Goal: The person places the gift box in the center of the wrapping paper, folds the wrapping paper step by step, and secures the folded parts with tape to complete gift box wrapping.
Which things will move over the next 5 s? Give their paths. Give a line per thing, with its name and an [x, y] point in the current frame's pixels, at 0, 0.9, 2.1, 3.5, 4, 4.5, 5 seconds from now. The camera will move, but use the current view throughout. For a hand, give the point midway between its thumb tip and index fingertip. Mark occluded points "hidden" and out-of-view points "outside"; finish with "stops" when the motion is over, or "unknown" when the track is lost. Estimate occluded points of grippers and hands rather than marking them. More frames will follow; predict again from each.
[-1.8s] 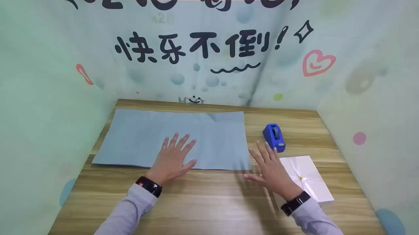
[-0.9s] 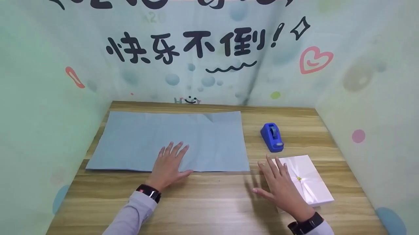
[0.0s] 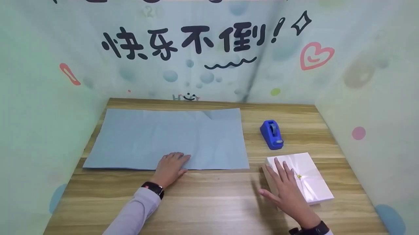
blue wrapping paper sheet: [170, 139] [170, 139] [174, 160] stops
pale pink gift box with ribbon: [299, 178] [299, 178] [299, 178] [297, 180] [296, 179] [294, 179] [269, 175]
left hand: [188, 158] [185, 161] [191, 185] [193, 194] [194, 194] [202, 190] [216, 175]
right hand: [261, 174] [263, 175] [276, 175] [319, 181] [315, 179] [317, 176] [293, 171]

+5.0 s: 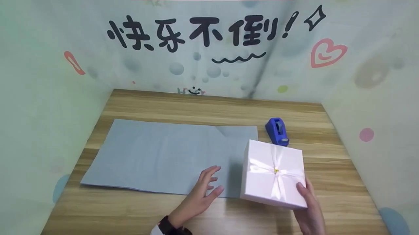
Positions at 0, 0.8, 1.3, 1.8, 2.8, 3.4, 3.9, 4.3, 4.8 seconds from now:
blue wrapping paper sheet: [178, 158] [178, 158] [178, 158] [178, 158] [178, 158] [179, 158] [190, 158] [206, 159] [214, 160]
pale pink gift box with ribbon: [274, 174] [239, 169] [199, 150] [184, 147] [186, 148] [190, 149] [195, 150] [212, 151] [223, 153]
left hand: [221, 172] [212, 169] [174, 152] [160, 146] [161, 149] unknown
right hand: [299, 170] [273, 174] [277, 181] [279, 184] [273, 165] [256, 158] [267, 155] [282, 152] [289, 149]

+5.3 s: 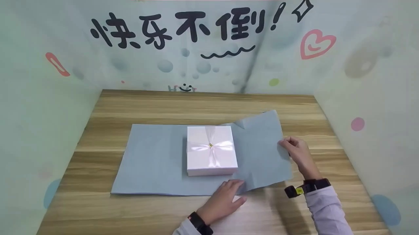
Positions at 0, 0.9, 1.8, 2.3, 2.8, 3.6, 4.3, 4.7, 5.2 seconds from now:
blue wrapping paper sheet: [207, 157] [191, 159] stops
pale pink gift box with ribbon: [211, 149] [211, 149] [199, 150] stops
left hand: [244, 185] [231, 165] [198, 134] [207, 140] [206, 140] [202, 138] [179, 149] [131, 172] [128, 167]
right hand: [280, 138] [248, 131] [201, 145] [215, 146] [223, 156] unknown

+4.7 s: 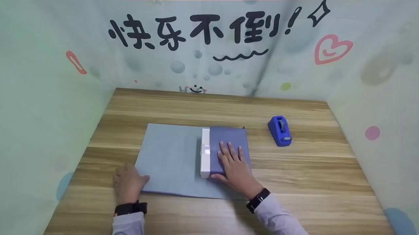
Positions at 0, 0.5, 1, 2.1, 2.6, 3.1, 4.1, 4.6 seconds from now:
blue wrapping paper sheet: [195, 161] [196, 160] [198, 157] [223, 154] [226, 156] [224, 155] [225, 157] [226, 158]
left hand: [140, 169] [138, 164] [163, 153] [198, 142] [208, 141] [221, 148] [232, 150] [238, 153]

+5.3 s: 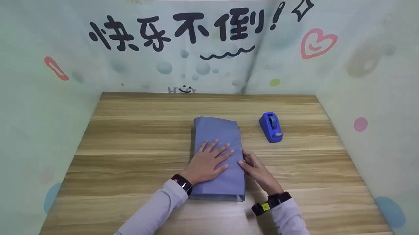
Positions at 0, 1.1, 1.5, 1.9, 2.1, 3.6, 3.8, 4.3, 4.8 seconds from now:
right hand: [238, 151] [238, 152] [260, 139] [276, 127] [276, 127] [283, 125] [284, 129] [281, 132] [280, 132]

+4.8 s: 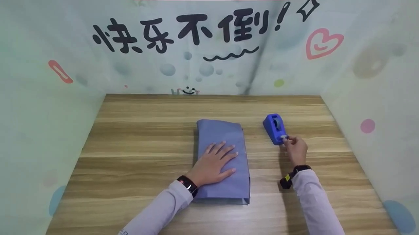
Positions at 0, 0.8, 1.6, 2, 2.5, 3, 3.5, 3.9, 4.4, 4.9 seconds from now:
piece of clear tape: [285, 138] [290, 143] [248, 148] [246, 151] [245, 151] [243, 152] [244, 151] [244, 152] [244, 151] hidden
right hand: [285, 134] [289, 134] [251, 137] [246, 141] [245, 141] [242, 142] [245, 147] [244, 150] stops

